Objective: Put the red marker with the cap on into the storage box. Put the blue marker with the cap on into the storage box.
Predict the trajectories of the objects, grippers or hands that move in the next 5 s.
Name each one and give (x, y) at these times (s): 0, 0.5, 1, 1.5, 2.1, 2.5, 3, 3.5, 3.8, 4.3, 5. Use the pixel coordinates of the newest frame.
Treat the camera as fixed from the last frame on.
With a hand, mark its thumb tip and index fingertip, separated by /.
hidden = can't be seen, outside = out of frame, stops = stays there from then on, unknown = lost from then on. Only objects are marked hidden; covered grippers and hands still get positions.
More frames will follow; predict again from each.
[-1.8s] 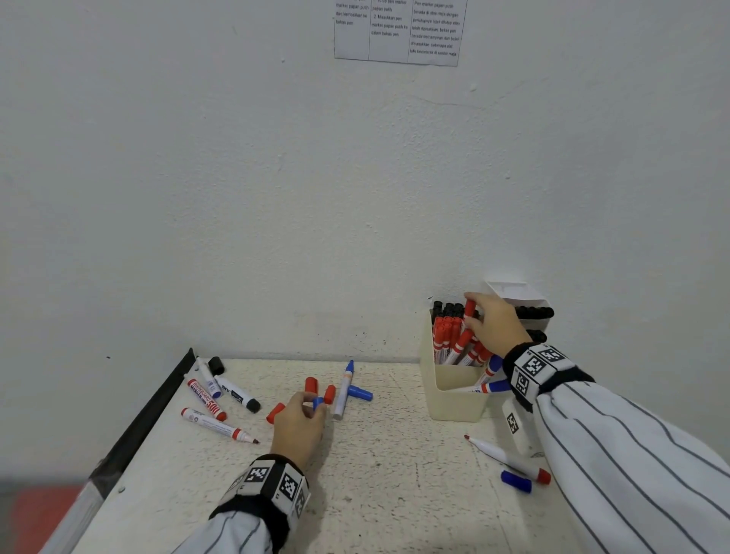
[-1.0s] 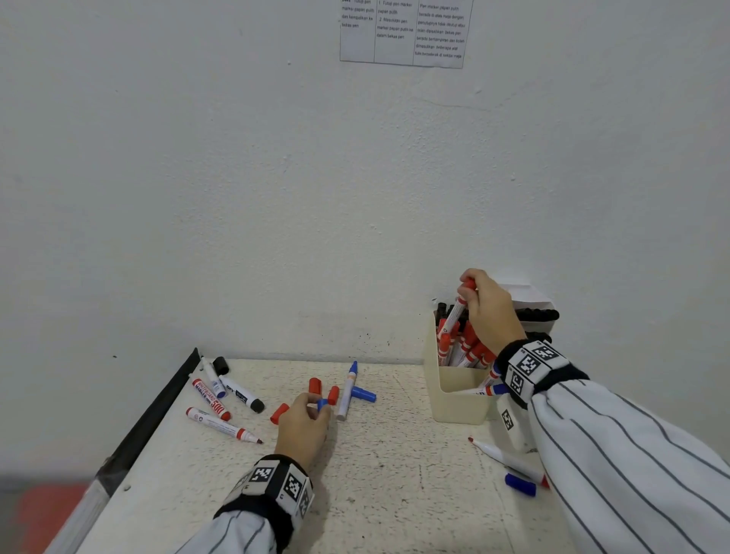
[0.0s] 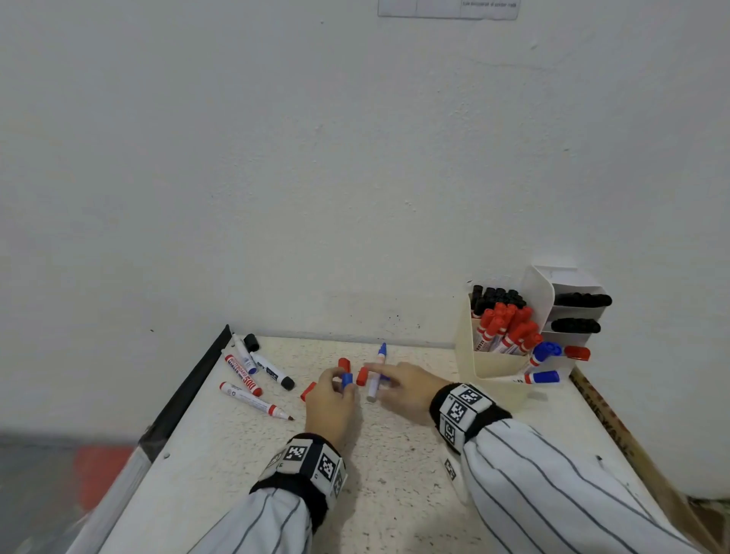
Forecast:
white marker with blue tip: (376, 372) (392, 380) (409, 366) (413, 388) (380, 418) (355, 436) (361, 436) (490, 343) (511, 350) (503, 366) (514, 373)
blue marker cap: (347, 379) (350, 386) (352, 384) (370, 392) (361, 408) (354, 421) (344, 439) (507, 318) (533, 322) (517, 356) (534, 368)
blue marker cap: (399, 381) (404, 385) (420, 393) stops
slim white and red marker: (254, 401) (254, 401) (254, 401) (254, 401) (254, 401) (254, 401) (254, 401) (255, 404) (293, 410) (319, 434) (312, 407)
left hand: (350, 379)/(344, 367) (354, 382)/(350, 372) (357, 383)/(355, 372) (360, 388)/(369, 376) (347, 394)/(351, 408) (325, 427)/(320, 407) (345, 405)/(346, 392) (278, 408)/(286, 397) (303, 401)/(300, 411) (327, 403)/(326, 412) (310, 400)/(311, 396)
right hand: (376, 387)/(366, 365) (393, 403)/(406, 388) (427, 361)/(434, 376) (427, 381)/(436, 390) (374, 422)/(372, 421) (344, 447)/(341, 437) (354, 438)/(351, 442) (486, 337)/(496, 323) (521, 322)/(525, 325) (530, 348)/(527, 343) (370, 393)/(363, 360)

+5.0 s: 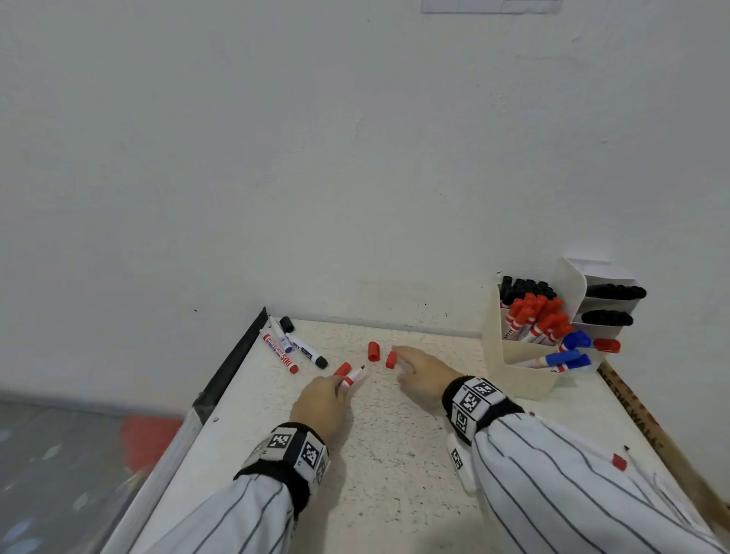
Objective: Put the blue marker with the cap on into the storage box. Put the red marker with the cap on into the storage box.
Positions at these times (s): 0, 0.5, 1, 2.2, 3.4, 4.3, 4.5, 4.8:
slim white and red marker: (344, 385) (344, 387) (356, 393) (365, 386) (443, 408) (467, 340) (486, 305) (512, 301)
slim red marker cap: (391, 359) (401, 364) (411, 369) (396, 367) (459, 385) (444, 320) (462, 291) (491, 283)
thick white and red marker: (584, 441) (584, 441) (584, 441) (584, 441) hidden (553, 414) (528, 392) (523, 395)
left hand: (344, 377)/(344, 375) (346, 377)/(347, 385) (366, 394)/(363, 376) (371, 384)/(377, 377) (449, 386)/(449, 421) (463, 334)/(467, 324) (481, 304)/(482, 292) (503, 292)/(507, 283)
right hand: (401, 373)/(394, 344) (393, 377)/(390, 362) (410, 367)/(401, 357) (401, 369)/(395, 360) (458, 360)/(469, 390) (534, 398)/(546, 409) (513, 376)/(514, 377) (511, 375)/(514, 379)

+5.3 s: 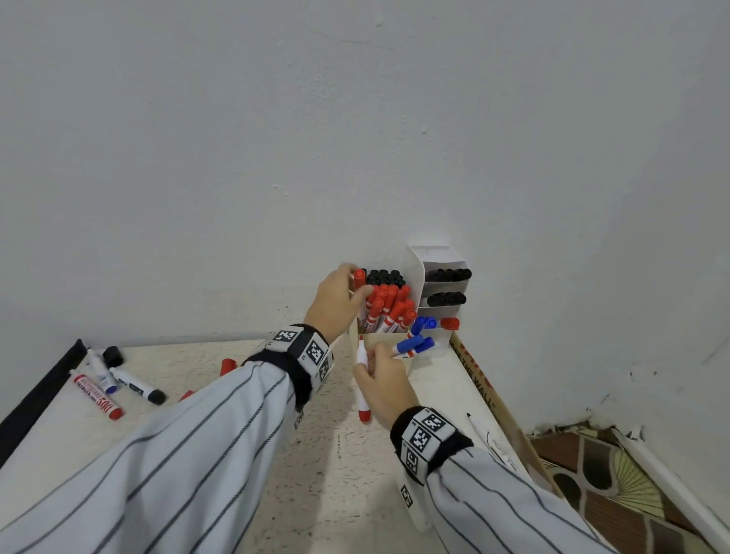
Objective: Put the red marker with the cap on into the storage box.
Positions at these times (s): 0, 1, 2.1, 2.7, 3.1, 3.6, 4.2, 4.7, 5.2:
thick white and red marker: (363, 380) (349, 360) (260, 413) (244, 404) (252, 405) (258, 425) (268, 427) (393, 389) (477, 322)
wide red marker cap: (228, 367) hidden (260, 366) (284, 380) (287, 387) (292, 401) (295, 405) (406, 353) (497, 318)
left hand: (369, 283)/(363, 279) (235, 362)/(239, 361) (251, 366)/(249, 353) (270, 396)/(271, 388) (268, 386)/(270, 386) (286, 402)/(268, 437) (297, 405)/(278, 441) (382, 395)/(388, 392) (421, 449)/(432, 441)
right hand: (359, 361)/(364, 365) (349, 357)/(341, 357) (253, 393)/(249, 342) (283, 359)/(288, 371) (284, 360)/(291, 380) (297, 371)/(299, 394) (299, 375)/(304, 398) (390, 349)/(393, 344) (496, 319)/(492, 304)

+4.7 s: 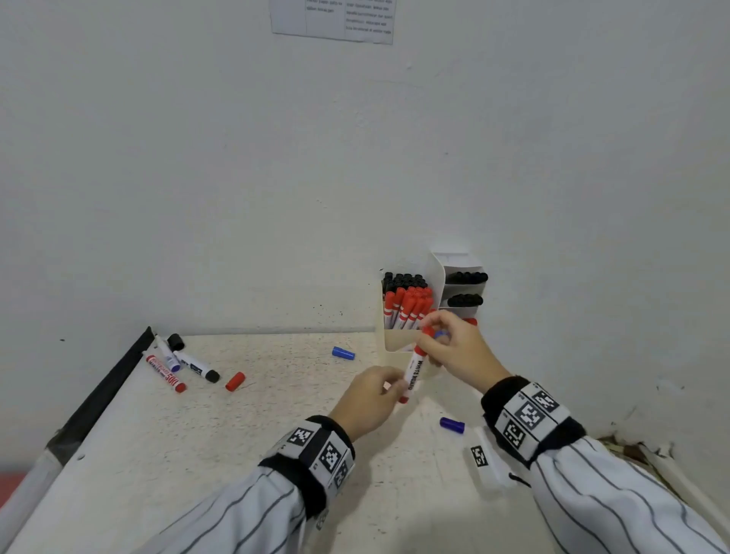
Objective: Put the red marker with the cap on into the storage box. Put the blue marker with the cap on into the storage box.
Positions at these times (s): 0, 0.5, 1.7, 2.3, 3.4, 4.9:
thick white and red marker: (414, 367) (492, 315) (462, 318) stops
wide red marker cap: (425, 339) (507, 314) (472, 320) stops
dark blue marker cap: (452, 425) (452, 426) (388, 411) (383, 413) (347, 417) (282, 434)
white marker with dark blue end: (508, 437) (508, 437) hidden hidden (460, 402) (308, 430)
left hand: (405, 376)/(410, 376) (439, 431)/(449, 426) (385, 414)/(395, 402) (381, 415)/(391, 403) (347, 419)/(357, 406) (279, 407)/(289, 422)
right hand: (412, 336)/(415, 331) (507, 315)/(504, 302) (475, 328)/(468, 318) (473, 321)/(473, 313) (463, 399)/(460, 399) (291, 434)/(289, 420)

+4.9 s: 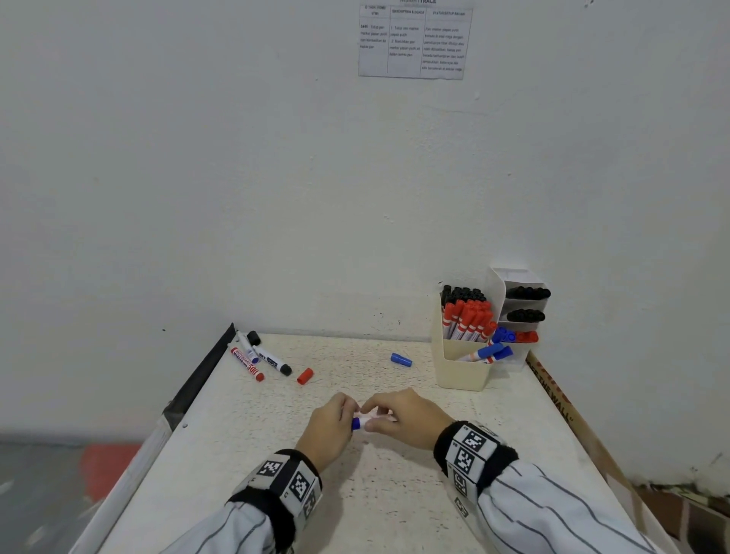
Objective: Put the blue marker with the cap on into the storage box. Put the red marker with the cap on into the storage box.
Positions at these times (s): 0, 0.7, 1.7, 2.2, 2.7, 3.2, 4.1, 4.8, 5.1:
dark blue marker cap: (355, 424) hidden (485, 318) (477, 334) (489, 350) stops
white marker with dark blue end: (379, 421) (362, 419) (468, 337) (462, 347) (472, 356) stops
slim red marker cap: (305, 376) (305, 376) (310, 383) (313, 387) (245, 396) (236, 400) (219, 406) (262, 396) (285, 398)
white marker with red 500 label: (246, 362) (246, 362) (246, 362) (246, 362) (246, 362) (246, 362) (256, 388) (302, 390) (318, 391)
left hand: (352, 399)/(360, 413) (337, 391)/(345, 395) (319, 378)/(319, 371) (322, 394)/(316, 383) (262, 396)/(253, 393) (213, 393)/(211, 393) (219, 403)/(219, 403) (261, 394)/(266, 389) (286, 395)/(293, 389)
right hand: (363, 424)/(360, 412) (344, 424)/(341, 421) (475, 324)/(478, 310) (470, 339)/(483, 336) (344, 348)/(334, 348) (255, 386)/(248, 379) (269, 396)/(261, 402) (297, 387)/(295, 383) (314, 388)/(310, 383)

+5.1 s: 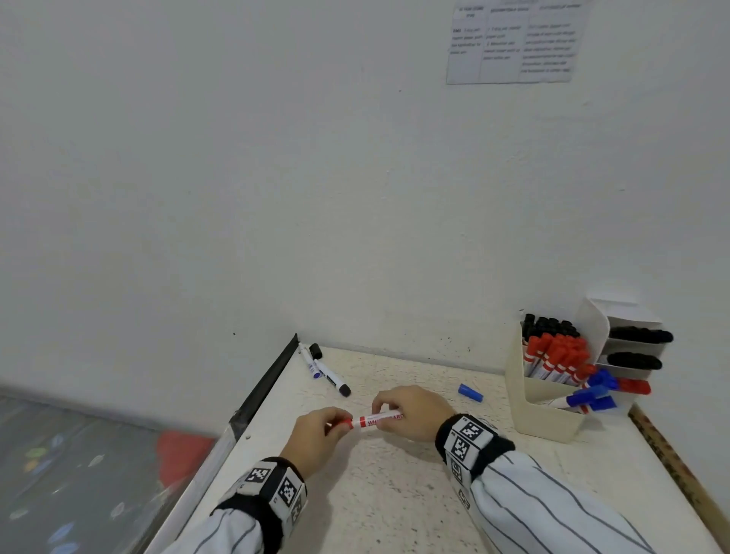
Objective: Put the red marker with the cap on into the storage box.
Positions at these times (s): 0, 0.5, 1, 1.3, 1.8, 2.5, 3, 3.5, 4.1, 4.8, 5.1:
slim red marker cap: (346, 424) hidden hidden hidden (372, 417) (504, 323) (563, 308) (545, 313) (558, 323) (594, 296) (582, 295)
white marker with red 500 label: (379, 418) (383, 430) (386, 428) (386, 427) (391, 420) (497, 362) (545, 340) (537, 345) (543, 349) (580, 322) (560, 314)
white and black marker: (332, 378) (332, 378) (332, 378) (332, 378) (332, 378) (329, 374) (374, 410) (367, 394) (367, 390) (375, 393) (375, 394)
left hand: (347, 422)/(354, 415) (361, 397)/(370, 423) (369, 390)/(374, 413) (373, 389)/(377, 410) (370, 388)/(381, 400) (361, 393)/(350, 380) (380, 406)/(365, 406) (372, 389)/(367, 390) (372, 385)/(365, 380) (380, 386)/(372, 381) (381, 388)/(373, 382)
right hand: (376, 418)/(372, 412) (378, 427)/(375, 436) (385, 422)/(387, 444) (383, 419)/(390, 444) (384, 416)/(378, 413) (492, 349)/(496, 311) (560, 312)/(564, 297) (541, 315)/(543, 311) (557, 321)/(555, 318) (586, 296)/(586, 292) (581, 293)/(584, 288)

